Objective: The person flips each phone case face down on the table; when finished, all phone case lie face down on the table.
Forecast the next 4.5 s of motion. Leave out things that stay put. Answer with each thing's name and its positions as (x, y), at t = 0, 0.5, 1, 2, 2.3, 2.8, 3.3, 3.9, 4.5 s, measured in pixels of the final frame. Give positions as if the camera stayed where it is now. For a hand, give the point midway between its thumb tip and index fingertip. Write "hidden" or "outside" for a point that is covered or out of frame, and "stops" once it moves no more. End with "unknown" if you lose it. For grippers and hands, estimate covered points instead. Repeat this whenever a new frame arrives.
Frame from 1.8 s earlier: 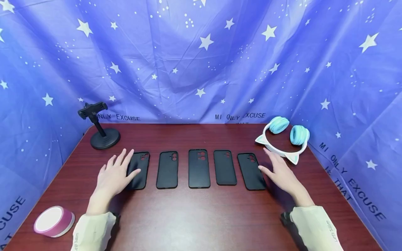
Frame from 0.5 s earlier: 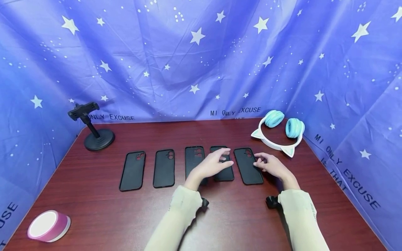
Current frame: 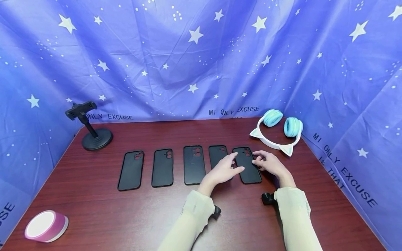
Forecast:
black phone case: (247, 165) (247, 164) (250, 163) (252, 161) (251, 160) (248, 160) (244, 161) (240, 161) (240, 160)
left hand: (244, 160) (248, 166) (246, 165) (249, 166) (249, 165) (250, 163) (251, 161) (251, 164) (246, 164)

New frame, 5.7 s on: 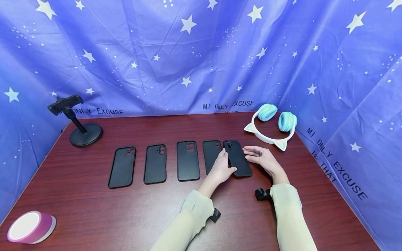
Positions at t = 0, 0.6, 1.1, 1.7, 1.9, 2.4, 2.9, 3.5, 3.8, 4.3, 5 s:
left hand: (235, 160) (235, 160) (236, 159) (235, 159) (235, 159) (228, 149) (214, 149) (213, 153) (212, 153) stops
right hand: (248, 152) (248, 152) (250, 151) (250, 150) (250, 150) (249, 145) (232, 148) (225, 151) stops

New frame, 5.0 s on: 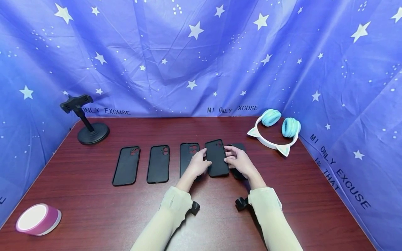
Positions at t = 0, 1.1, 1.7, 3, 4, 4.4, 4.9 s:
right hand: (227, 153) (227, 150) (226, 148) (220, 158) (224, 158) (225, 158) (223, 154)

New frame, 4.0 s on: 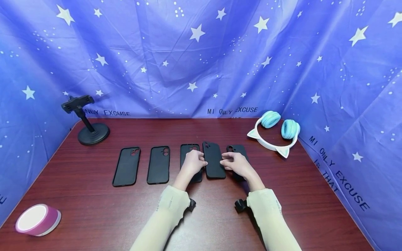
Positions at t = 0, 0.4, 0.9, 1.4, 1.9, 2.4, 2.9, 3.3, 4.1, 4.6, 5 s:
left hand: (209, 159) (210, 160) (206, 154) (191, 154) (183, 158) (184, 160) (184, 161) (184, 161) (186, 159) (187, 157) (189, 157)
right hand: (224, 159) (225, 159) (223, 155) (209, 157) (203, 157) (201, 158) (201, 158) (201, 156) (202, 154) (200, 152) (198, 151)

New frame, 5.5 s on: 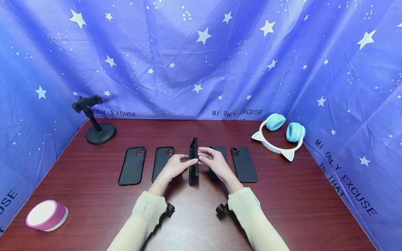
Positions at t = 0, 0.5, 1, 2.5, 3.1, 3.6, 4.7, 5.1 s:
left hand: (195, 158) (189, 155) (185, 153) (184, 162) (185, 162) (177, 155) (159, 160) (159, 160)
right hand: (201, 153) (199, 158) (194, 163) (202, 160) (202, 160) (200, 159) (175, 162) (174, 162)

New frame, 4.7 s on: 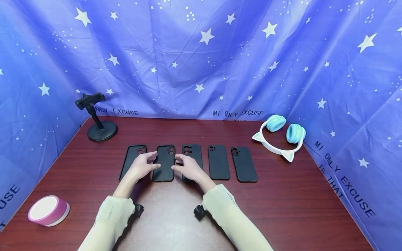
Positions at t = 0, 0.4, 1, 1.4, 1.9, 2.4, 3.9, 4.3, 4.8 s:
left hand: (160, 158) (160, 159) (162, 158) (167, 155) (170, 155) (168, 154) (154, 157) (155, 160) (157, 162)
right hand: (176, 161) (175, 161) (176, 157) (179, 154) (179, 152) (178, 154) (169, 161) (173, 160) (175, 159)

